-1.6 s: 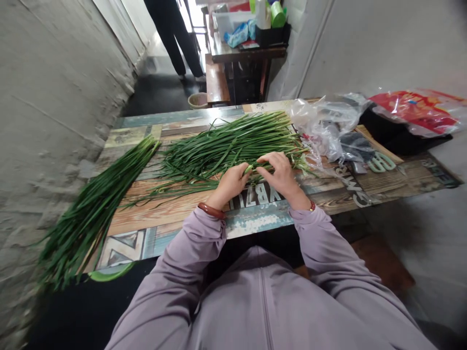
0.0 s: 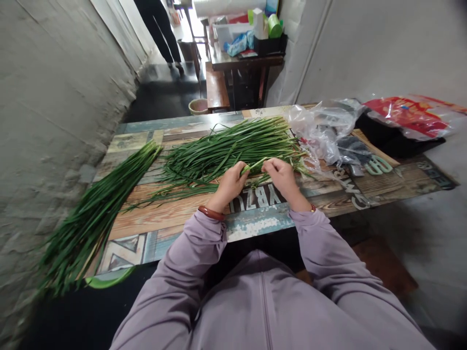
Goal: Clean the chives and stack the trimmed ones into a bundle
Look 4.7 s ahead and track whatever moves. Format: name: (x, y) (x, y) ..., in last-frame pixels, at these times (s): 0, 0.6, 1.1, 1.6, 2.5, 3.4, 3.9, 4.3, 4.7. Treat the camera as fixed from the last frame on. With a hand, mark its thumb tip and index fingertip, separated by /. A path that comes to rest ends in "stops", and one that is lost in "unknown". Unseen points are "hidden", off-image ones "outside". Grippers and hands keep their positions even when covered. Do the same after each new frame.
left hand: (248, 171)/(246, 176) (249, 172)/(248, 175) (248, 174)/(250, 173) (246, 172)/(245, 176) (249, 169)/(245, 178) (247, 165)/(250, 165) (245, 173)/(250, 170) stops
right hand: (266, 162)/(264, 170) (259, 167)/(259, 168) (262, 164)/(262, 162) (271, 159)/(268, 157) (287, 152)/(285, 157) (269, 161)/(270, 164) (262, 160)/(263, 162) (263, 161)/(261, 162) (259, 163)/(258, 167)

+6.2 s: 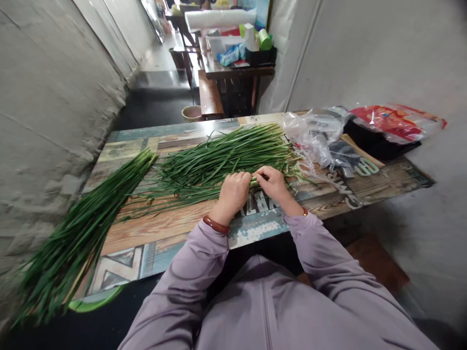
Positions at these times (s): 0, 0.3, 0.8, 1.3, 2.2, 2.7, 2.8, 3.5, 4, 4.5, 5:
left hand: (246, 182)/(248, 184) (243, 180)/(245, 181) (250, 178)/(248, 180) (246, 171)/(249, 172) (246, 175)/(245, 182) (245, 176)/(245, 182) (245, 176)/(245, 182) (246, 177)/(245, 183) (246, 177)/(244, 184) (243, 179)/(245, 180) (246, 186)/(250, 185)
right hand: (254, 174)/(255, 179) (263, 165)/(260, 169) (279, 155)/(277, 155) (266, 164)/(265, 168) (261, 168)/(262, 173) (275, 155)/(273, 164) (264, 165)/(264, 166) (269, 161)/(268, 167) (267, 161)/(267, 167) (269, 165)/(267, 166) (256, 178)/(256, 182)

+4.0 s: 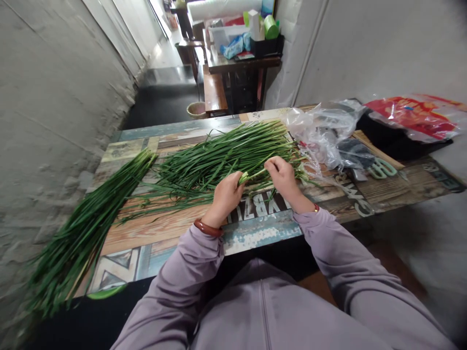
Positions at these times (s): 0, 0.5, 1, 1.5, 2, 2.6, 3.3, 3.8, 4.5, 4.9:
left hand: (245, 180)/(243, 186) (241, 181)/(243, 182) (245, 189)/(249, 187) (247, 182)/(248, 180) (238, 172)/(242, 170) (243, 177)/(242, 184) (240, 181)/(242, 183) (239, 182)/(241, 184) (238, 182)/(242, 181) (238, 184)/(243, 181)
right hand: (267, 163)/(267, 169) (269, 167)/(267, 168) (255, 181)/(255, 185) (265, 161)/(262, 157) (260, 165)/(260, 170) (249, 170)/(248, 166) (251, 178)/(248, 158) (274, 155)/(274, 146) (250, 171)/(250, 175) (265, 155)/(264, 161)

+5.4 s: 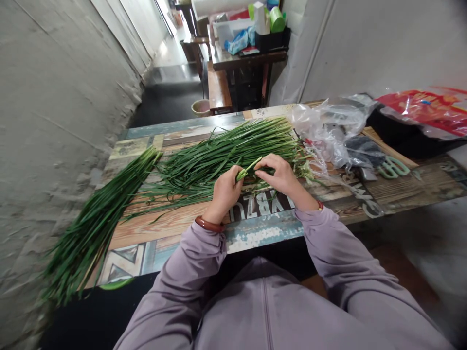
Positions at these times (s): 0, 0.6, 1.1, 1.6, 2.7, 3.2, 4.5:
left hand: (241, 177)/(244, 178) (241, 179)/(245, 178) (241, 179)/(245, 178) (242, 186)/(248, 181) (243, 180)/(246, 179) (242, 179)/(245, 176) (239, 170)/(244, 168)
right hand: (257, 172)/(256, 171) (253, 171)/(252, 174) (265, 157)/(262, 158) (253, 169)/(252, 171) (250, 174)/(247, 175) (271, 164)/(274, 170) (266, 162)/(264, 171)

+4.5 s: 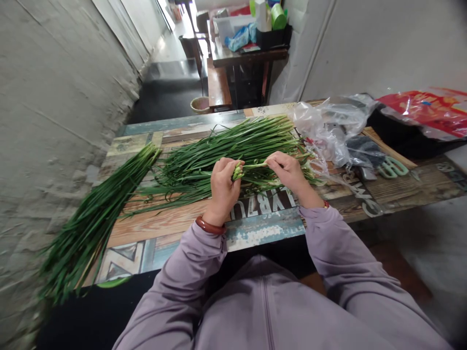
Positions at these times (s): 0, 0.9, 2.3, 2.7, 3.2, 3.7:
left hand: (240, 167)/(245, 166) (240, 166)/(242, 173) (240, 174)/(244, 174) (245, 171)/(247, 174) (251, 183)/(254, 179) (249, 184)/(255, 178)
right hand: (268, 161)/(265, 169) (262, 177)/(262, 178) (265, 189)/(266, 189) (267, 165)/(267, 173) (262, 166)/(264, 177) (268, 159)/(259, 170)

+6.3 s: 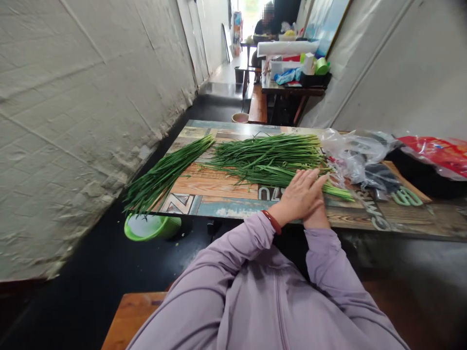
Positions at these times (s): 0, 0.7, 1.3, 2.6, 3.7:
small bunch of green chives: hidden (307, 181) (301, 185) (302, 189) (299, 191)
left hand: (321, 201)/(326, 179) (231, 169)/(233, 165) (260, 178)/(259, 182) (258, 191)/(261, 184) (257, 187)/(260, 190)

